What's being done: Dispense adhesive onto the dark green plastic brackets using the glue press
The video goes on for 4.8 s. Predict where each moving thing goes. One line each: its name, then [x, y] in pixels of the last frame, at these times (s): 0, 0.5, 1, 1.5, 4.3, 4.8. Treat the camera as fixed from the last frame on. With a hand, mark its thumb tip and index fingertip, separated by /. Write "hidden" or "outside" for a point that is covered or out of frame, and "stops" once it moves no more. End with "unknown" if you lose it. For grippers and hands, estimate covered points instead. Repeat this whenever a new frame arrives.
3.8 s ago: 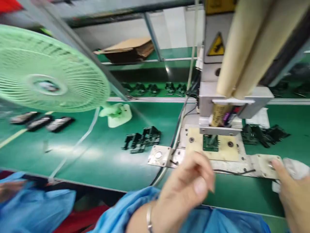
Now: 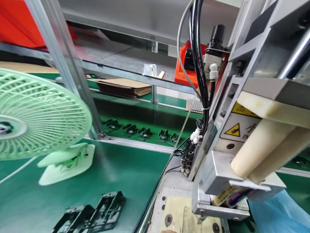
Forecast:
dark green plastic bracket: hidden hidden outside [201, 226] [205, 225] [205, 225]

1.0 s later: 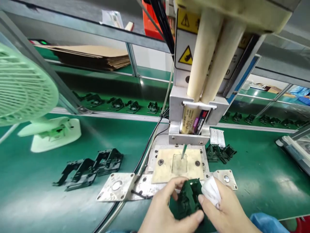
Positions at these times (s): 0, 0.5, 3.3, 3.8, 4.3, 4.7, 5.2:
white wiping cloth: [211, 191] [251, 198] [237, 173] [238, 177] [240, 181] stops
dark green plastic bracket: [189, 199] [181, 162] [184, 161] stops
left hand: [196, 211]/[190, 183] [185, 167]/[181, 152] unknown
right hand: [202, 197]/[201, 200] [239, 186]/[242, 198] [225, 167]/[228, 169] unknown

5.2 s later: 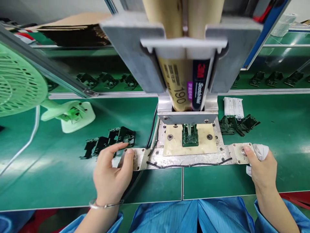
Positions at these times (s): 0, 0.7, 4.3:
white wiping cloth: [260, 153] [260, 153] [227, 168]
left hand: [134, 150]/[130, 146] [191, 142]/[183, 132] [212, 181]/[204, 158]
right hand: [244, 146]/[250, 149] [244, 147]/[250, 149] [217, 170]/[214, 168]

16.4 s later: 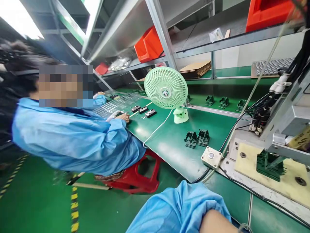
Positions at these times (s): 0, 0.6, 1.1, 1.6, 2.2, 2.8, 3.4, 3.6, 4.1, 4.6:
dark green plastic bracket: [270, 165] [270, 165] [270, 165] [270, 165] [270, 165] [267, 158] [266, 188] [273, 205] [300, 232] outside

